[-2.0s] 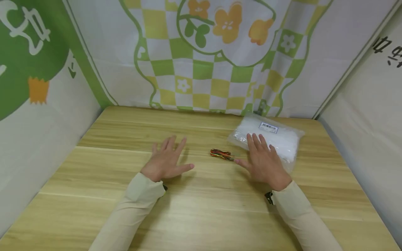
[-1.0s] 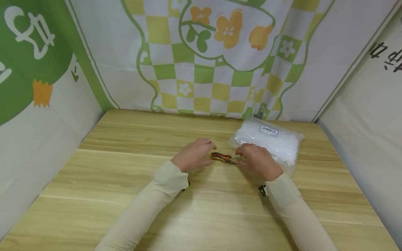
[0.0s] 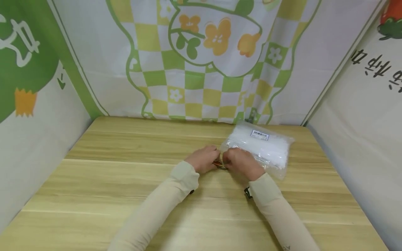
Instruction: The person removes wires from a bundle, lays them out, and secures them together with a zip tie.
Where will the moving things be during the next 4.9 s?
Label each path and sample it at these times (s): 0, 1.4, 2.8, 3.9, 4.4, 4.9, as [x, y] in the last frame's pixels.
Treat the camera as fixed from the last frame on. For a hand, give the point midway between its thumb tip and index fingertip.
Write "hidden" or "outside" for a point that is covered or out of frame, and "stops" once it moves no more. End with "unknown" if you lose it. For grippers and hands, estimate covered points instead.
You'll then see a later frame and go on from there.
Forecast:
bundle of multicolored wires: [220, 163] [205, 166] [198, 173] [187, 165] [186, 165] [182, 160]
left hand: [211, 164] [198, 168] [189, 175] [180, 168] [179, 167] [176, 165]
right hand: [221, 164] [202, 164] [200, 169] [206, 165] [207, 162] [215, 157]

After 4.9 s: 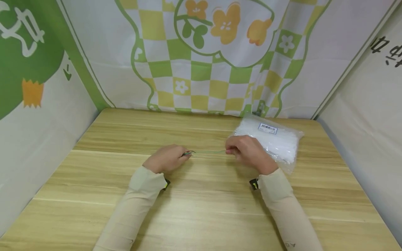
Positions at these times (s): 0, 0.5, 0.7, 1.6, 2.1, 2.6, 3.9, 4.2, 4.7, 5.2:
bundle of multicolored wires: [187, 153] [186, 153] [178, 149] [175, 148] [163, 143] [158, 142] [145, 150] [146, 148] [146, 146] [139, 147]
thin green wire: [209, 151] [213, 149] [212, 148] [211, 147] [207, 146] [204, 146] [198, 149] [195, 150] [192, 153] [193, 158]
left hand: [181, 158] [180, 157] [174, 155] [171, 152] [162, 149] [156, 148] [147, 152] [143, 153] [144, 151] [140, 151]
right hand: [221, 151] [231, 147] [237, 146] [238, 148] [243, 146] [246, 146] [236, 148] [232, 150] [228, 150] [227, 151]

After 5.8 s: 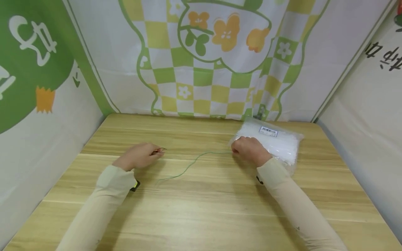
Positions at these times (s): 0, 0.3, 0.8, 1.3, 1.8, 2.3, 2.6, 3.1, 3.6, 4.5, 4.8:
bundle of multicolored wires: [158, 151] [162, 151] [169, 152] [176, 155] [183, 156] [192, 159] [197, 161] [201, 160] [196, 160] [182, 160] [169, 162]
left hand: [155, 156] [159, 155] [166, 156] [173, 158] [179, 159] [188, 163] [193, 165] [199, 164] [195, 164] [180, 165] [168, 164]
right hand: [232, 151] [233, 151] [229, 153] [234, 154] [234, 156] [213, 158] [203, 159] [201, 159] [206, 159] [226, 151] [237, 150]

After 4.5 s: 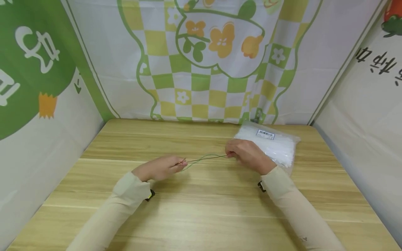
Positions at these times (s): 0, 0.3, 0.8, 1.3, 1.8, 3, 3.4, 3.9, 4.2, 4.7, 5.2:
bundle of multicolored wires: [180, 163] [168, 165] [159, 164] [149, 161] [150, 162] [155, 162] [156, 165] [155, 166] [159, 165] [175, 162] [190, 162]
left hand: [179, 167] [167, 166] [161, 167] [151, 165] [149, 165] [154, 165] [157, 166] [156, 167] [157, 168] [171, 165] [185, 165]
right hand: [224, 154] [234, 152] [238, 152] [241, 153] [240, 154] [232, 155] [232, 156] [234, 159] [234, 157] [223, 161] [205, 167]

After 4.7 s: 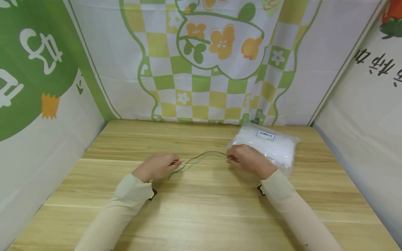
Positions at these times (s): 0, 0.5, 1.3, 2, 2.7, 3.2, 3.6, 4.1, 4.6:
bundle of multicolored wires: [175, 162] [190, 162] [203, 163] [192, 164] [166, 165] [154, 166] [156, 163] [154, 163] [151, 164]
thin brown wire: hidden hidden hidden [211, 159] [209, 159] [203, 160] stops
left hand: [171, 165] [186, 165] [196, 169] [193, 167] [167, 168] [155, 168] [157, 166] [155, 166] [149, 165]
right hand: [223, 161] [205, 167] [206, 166] [219, 156] [236, 153] [239, 154] [240, 156] stops

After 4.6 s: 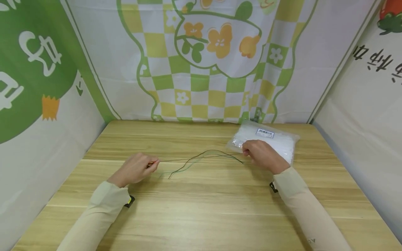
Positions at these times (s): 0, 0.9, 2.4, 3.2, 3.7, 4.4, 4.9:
bundle of multicolored wires: [151, 164] [150, 166] [150, 164] [166, 162] [181, 162] [202, 165] [204, 166]
thin brown wire: [201, 158] [201, 160] [201, 167] [168, 155] stops
left hand: [149, 165] [150, 169] [148, 166] [162, 164] [176, 164] [194, 167] [198, 170]
right hand: [243, 152] [242, 154] [234, 156] [231, 155] [220, 159] [204, 166] [203, 166]

